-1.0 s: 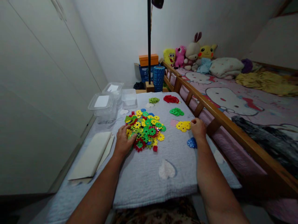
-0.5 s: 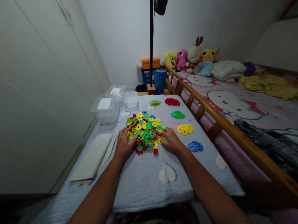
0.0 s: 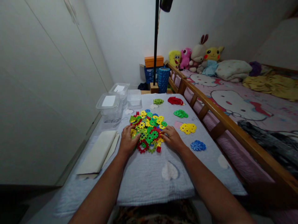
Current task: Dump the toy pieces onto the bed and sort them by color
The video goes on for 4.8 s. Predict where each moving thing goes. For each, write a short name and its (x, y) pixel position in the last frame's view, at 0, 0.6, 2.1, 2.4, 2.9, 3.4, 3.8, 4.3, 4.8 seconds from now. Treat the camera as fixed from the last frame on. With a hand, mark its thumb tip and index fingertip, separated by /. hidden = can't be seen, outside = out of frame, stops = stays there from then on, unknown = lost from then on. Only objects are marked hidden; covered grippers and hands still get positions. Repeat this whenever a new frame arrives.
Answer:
heap of mixed toy pieces: (148, 131) (148, 131) (147, 130) (147, 130) (149, 127) (147, 127) (149, 124) (148, 125) (148, 128)
yellow flower disc: (162, 138) (180, 127) hidden hidden hidden hidden hidden hidden hidden
red square toothed piece: hidden (162, 133) (162, 135) (161, 134) (165, 128) (167, 128) (167, 128) (168, 124) (163, 128)
left hand: (139, 134)/(136, 127) (138, 134)/(135, 128) (148, 156)/(141, 130) (153, 153)/(144, 129) (155, 136)/(147, 121) (165, 154)/(160, 132) (159, 139)/(154, 123) (158, 141)/(153, 125) (142, 119)/(139, 116)
right hand: (162, 135)/(160, 135) (183, 125)/(180, 125) (160, 142)/(159, 131) (157, 139)/(159, 129) (161, 131)/(165, 127) (163, 129)/(167, 125) (163, 129)/(167, 126) (168, 125)/(168, 125) (162, 129)/(162, 127)

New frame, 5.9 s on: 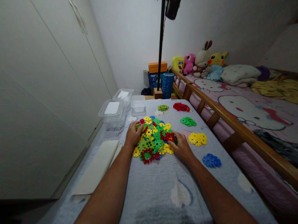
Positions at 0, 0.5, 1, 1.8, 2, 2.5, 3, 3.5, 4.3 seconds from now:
red square toothed piece: (171, 138) (173, 139) (180, 123) (182, 105) (180, 106) (180, 106) (179, 105) (179, 105) hidden
right hand: (170, 141)/(170, 134) (171, 145)/(171, 134) (178, 127)/(179, 124) (186, 106)/(185, 105) (185, 106)/(183, 106) (185, 109)/(183, 105) (183, 108)/(182, 106) (182, 109)/(181, 106) (155, 127)/(152, 127)

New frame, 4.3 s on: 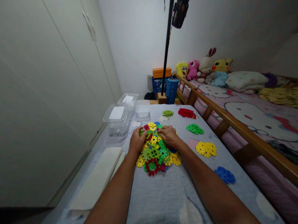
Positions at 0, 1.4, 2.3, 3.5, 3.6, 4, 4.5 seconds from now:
yellow flower disc: hidden (173, 134) (167, 133) (187, 129) (195, 133) (202, 144) hidden
right hand: (160, 134)/(156, 134) (181, 122)/(178, 118) (169, 135)/(166, 133) (188, 128)/(188, 128) (195, 132)/(195, 131) (204, 142)/(202, 142) (184, 147)/(182, 146)

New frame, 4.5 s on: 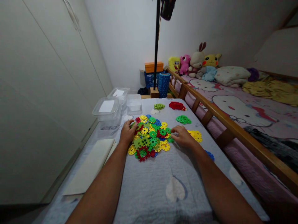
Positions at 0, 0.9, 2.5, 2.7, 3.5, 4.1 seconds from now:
green flower disc: (170, 139) (184, 118) hidden hidden hidden hidden
green flower disc: (163, 133) (163, 133) (180, 117) hidden hidden hidden
green flower disc: (168, 131) (168, 131) (168, 131) (168, 131) (169, 130) (183, 118)
right hand: (173, 136)/(171, 134) (185, 118)/(186, 116) (180, 116)/(182, 116) unknown

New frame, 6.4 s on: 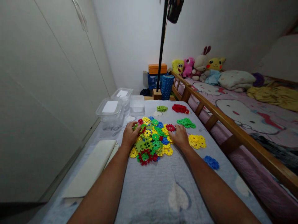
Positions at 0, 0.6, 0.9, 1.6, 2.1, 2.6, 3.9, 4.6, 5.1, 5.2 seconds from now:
red round gear: (171, 128) (171, 127) (172, 126) (181, 111) (179, 106) (178, 106) hidden hidden hidden hidden
yellow flower disc: hidden hidden hidden (166, 127) (166, 127) (166, 127) (189, 121) (198, 137) hidden hidden
left hand: (140, 126)/(139, 124) (139, 126)/(138, 124) (139, 125)/(138, 124) (140, 126)/(139, 124) (140, 126)/(139, 124) (140, 127)/(139, 124) (140, 127)/(139, 124) (140, 127)/(139, 125) (142, 130)/(138, 126) (144, 135)/(138, 127)
right hand: (170, 132)/(173, 127) (170, 130)/(172, 127) (172, 129)/(173, 125) (181, 115)/(182, 115) (182, 108)/(182, 108) unknown

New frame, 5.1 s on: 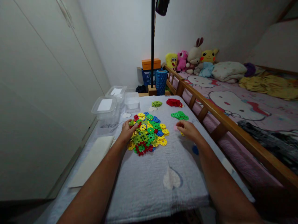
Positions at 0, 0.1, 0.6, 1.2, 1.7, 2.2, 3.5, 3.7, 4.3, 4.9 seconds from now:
yellow flower disc: (162, 126) (162, 126) (164, 129) (183, 125) (183, 129) hidden hidden hidden hidden hidden
yellow flower disc: hidden hidden hidden hidden hidden (163, 126) (179, 128) (179, 128) hidden hidden
yellow flower disc: hidden hidden hidden (166, 133) (166, 133) (166, 133) (166, 133) (166, 133) (166, 133) (176, 131)
left hand: (137, 125)/(133, 121) (139, 130)/(133, 122) (148, 149)/(139, 128) (142, 139)/(136, 126) (141, 137)/(136, 127) (139, 136)/(135, 127) stops
right hand: (178, 128)/(176, 127) (171, 132)/(168, 130) (166, 133)/(163, 133) (184, 125)/(182, 121) (185, 127)/(183, 126) (176, 130)/(175, 129) (184, 127)/(180, 126) (184, 127)/(181, 127) (171, 132)/(169, 130) (177, 129)/(176, 129)

